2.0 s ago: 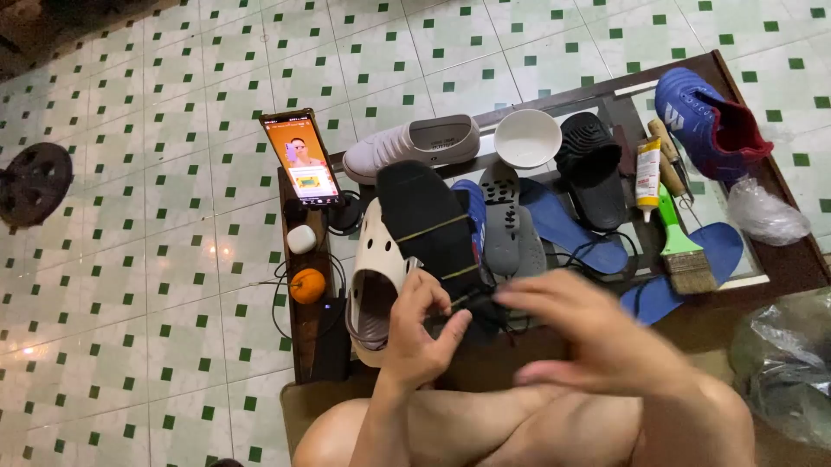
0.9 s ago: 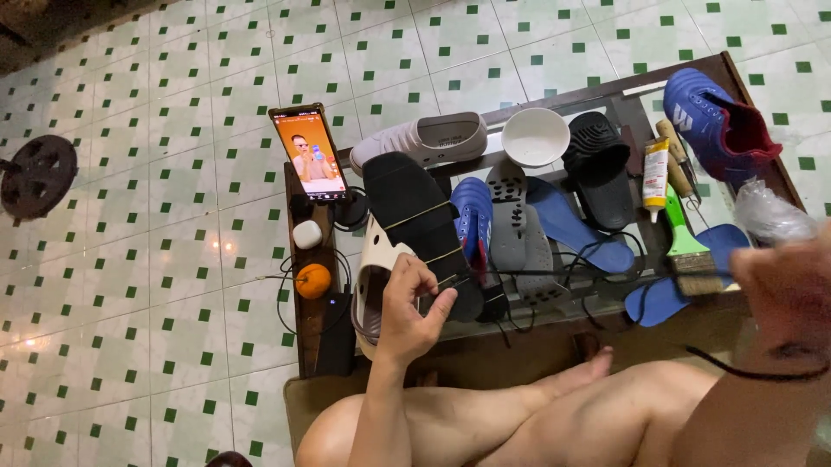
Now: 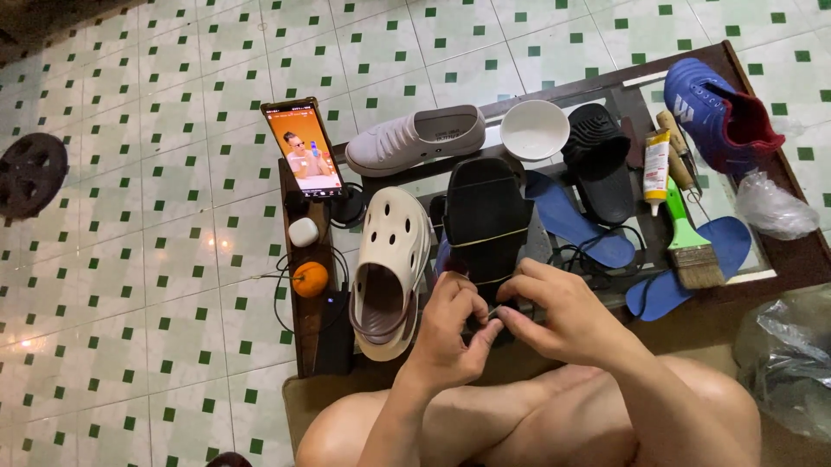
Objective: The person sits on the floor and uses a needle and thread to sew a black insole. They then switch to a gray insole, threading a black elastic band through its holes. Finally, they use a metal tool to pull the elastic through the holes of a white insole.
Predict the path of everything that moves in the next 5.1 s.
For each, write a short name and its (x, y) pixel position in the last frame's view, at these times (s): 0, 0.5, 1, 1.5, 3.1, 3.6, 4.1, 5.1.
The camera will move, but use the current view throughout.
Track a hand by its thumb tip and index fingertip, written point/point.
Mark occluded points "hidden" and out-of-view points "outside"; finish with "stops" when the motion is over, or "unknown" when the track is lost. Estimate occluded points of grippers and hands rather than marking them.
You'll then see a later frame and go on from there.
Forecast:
black slide sandal wrapped with rubber bands: (488, 241) (475, 241) (488, 243) (472, 242) (427, 234) (475, 243) (500, 249) (464, 246)
black shoelace: (578, 256) (581, 260) (579, 263) (571, 259) (604, 245) (588, 235) (579, 238) (537, 265)
left hand: (495, 324)/(484, 322) (501, 325)/(491, 321) (501, 322)/(494, 316) (495, 318)/(486, 306) (459, 293)/(445, 291) (495, 320)/(478, 310) (510, 321)/(496, 305) (484, 328)/(465, 312)
right hand: (507, 315)/(504, 301) (515, 319)/(526, 315) (527, 306)/(513, 296) (534, 314)/(526, 309) (774, 177)/(771, 159) (517, 306)/(508, 294) (528, 305)/(524, 298) (558, 281)/(552, 273)

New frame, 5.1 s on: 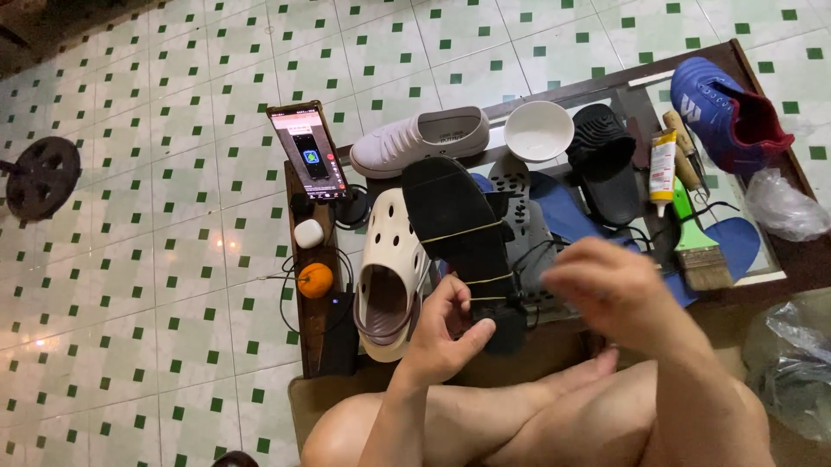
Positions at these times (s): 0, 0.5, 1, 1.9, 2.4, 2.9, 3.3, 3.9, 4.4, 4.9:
black slide sandal wrapped with rubber bands: (465, 246) (466, 251) (477, 257) (482, 261) (475, 257) (478, 247) (475, 245) (451, 235) (450, 243) (485, 255)
black shoelace: (539, 266) (541, 290) (542, 269) (573, 253) (549, 290) (568, 267) (578, 298) (602, 284) (536, 293) (573, 258)
left hand: (486, 329)/(467, 313) (486, 331)/(466, 315) (490, 329)/(472, 314) (496, 333)/(480, 320) (491, 337)/(476, 319) (495, 332)/(481, 319) (492, 320)/(477, 309) (468, 301)/(453, 297) (477, 316)/(457, 308) (498, 336)/(478, 324)
right hand: (560, 282)/(554, 274) (554, 301)/(545, 287) (556, 313)/(553, 308) (549, 315)/(528, 307) (565, 285)/(567, 290) (574, 287)/(590, 294) (641, 336)/(663, 346) (745, 312)/(737, 321) (563, 275)/(547, 274) (505, 304)/(512, 314)

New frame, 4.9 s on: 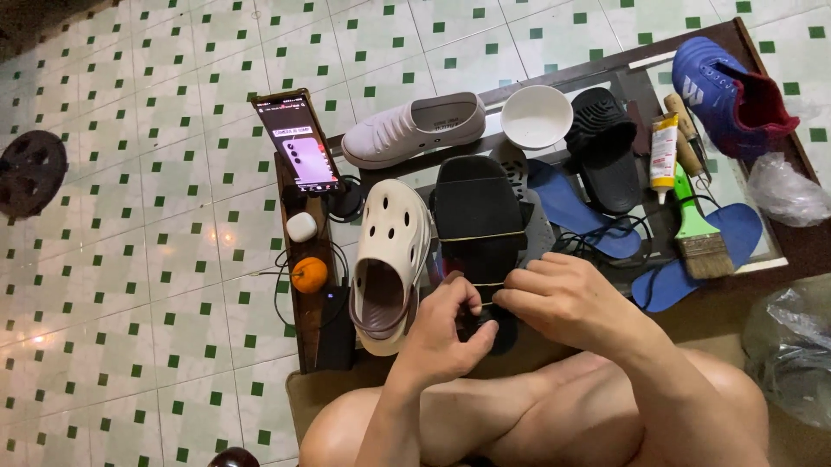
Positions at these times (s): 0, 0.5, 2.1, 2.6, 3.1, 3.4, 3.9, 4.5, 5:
black slide sandal wrapped with rubber bands: (480, 246) (486, 261) (473, 249) (417, 244) (444, 247) (452, 243) (454, 246) (456, 247) (471, 251)
black shoelace: (571, 249) (577, 257) hidden (580, 238) (551, 220) (548, 226) (527, 260) (540, 233) (536, 231)
left hand: (495, 328)/(474, 316) (485, 335)/(471, 319) (473, 324)/(457, 310) (431, 303)/(417, 294) (458, 319)/(442, 308) (469, 315)/(451, 304) (478, 327)/(457, 314) (485, 324)/(466, 309) (495, 331)/(483, 315)
right hand: (502, 297)/(509, 307) (514, 317)/(514, 330) unknown

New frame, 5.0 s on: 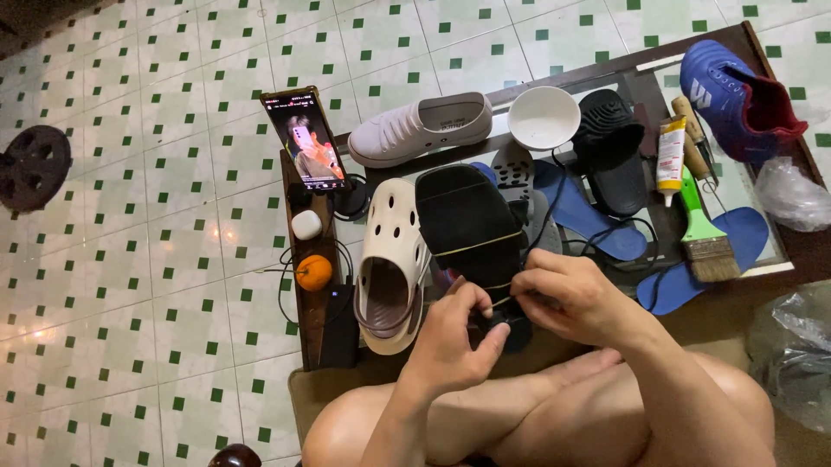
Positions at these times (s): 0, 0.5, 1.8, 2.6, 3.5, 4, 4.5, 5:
black slide sandal wrapped with rubber bands: (476, 250) (479, 253) (475, 248) (490, 257) (505, 257) (481, 252) stops
left hand: (500, 331)/(488, 315) (499, 340)/(487, 325) (500, 329)/(486, 316) (506, 342)/(495, 327) (512, 345)/(500, 326) (503, 338)/(491, 324) (501, 336)/(490, 323) (496, 345)/(483, 325)
right hand: (524, 302)/(515, 293) (531, 308)/(524, 316) (546, 286)/(545, 300) (530, 311)/(531, 303) (521, 307)/(515, 297) (532, 306)/(538, 295) (536, 299)/(533, 286) (552, 297)/(539, 289)

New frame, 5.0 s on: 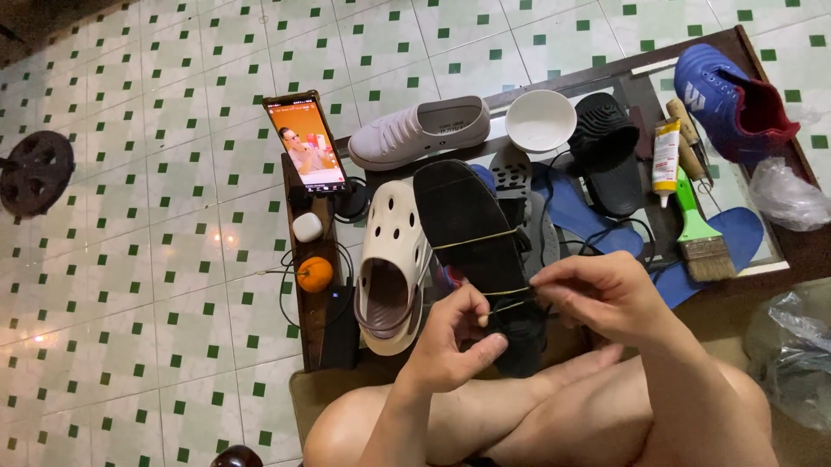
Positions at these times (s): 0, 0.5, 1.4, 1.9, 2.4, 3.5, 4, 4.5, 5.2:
black slide sandal wrapped with rubber bands: (476, 256) (486, 256) (472, 250) (464, 249) (378, 241) (461, 246) (487, 244) (480, 235) (486, 234)
black shoelace: (543, 246) (547, 245) (641, 252) hidden hidden (591, 237) stops
left hand: (496, 345)/(483, 324) (505, 343)/(490, 329) (487, 332)/(475, 317) (480, 325)/(462, 314) (409, 300)/(395, 297) (468, 321)/(459, 296) (501, 321)/(471, 277) (499, 302)/(474, 254) (514, 304)/(487, 255)
right hand: (550, 296)/(538, 289) (541, 308)/(537, 303) (766, 203)/(768, 201) unknown

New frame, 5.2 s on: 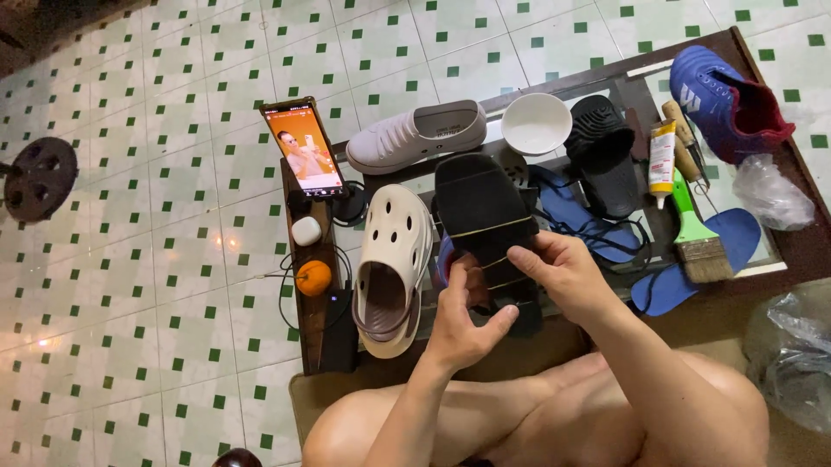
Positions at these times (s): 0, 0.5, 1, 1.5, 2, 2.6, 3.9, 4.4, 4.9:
black slide sandal wrapped with rubber bands: (487, 236) (474, 228) (444, 235) (450, 234) (444, 231) (497, 233) (497, 233) (493, 243) (454, 241)
left hand: (515, 307)/(488, 257) (502, 295)/(474, 246) (443, 285)/(446, 279) (449, 287)/(453, 282) (433, 277)/(445, 269) (454, 272)/(484, 285) (495, 293)/(494, 295) (482, 309)/(493, 300) (436, 297)/(464, 304)
right hand: (510, 248)/(503, 253) (508, 251)/(490, 253) (480, 277)/(446, 278) (484, 285)/(455, 289) (477, 294)/(453, 267) (492, 280)/(493, 286) (506, 252)/(504, 281) (542, 239)/(523, 214) (547, 285)/(506, 241)

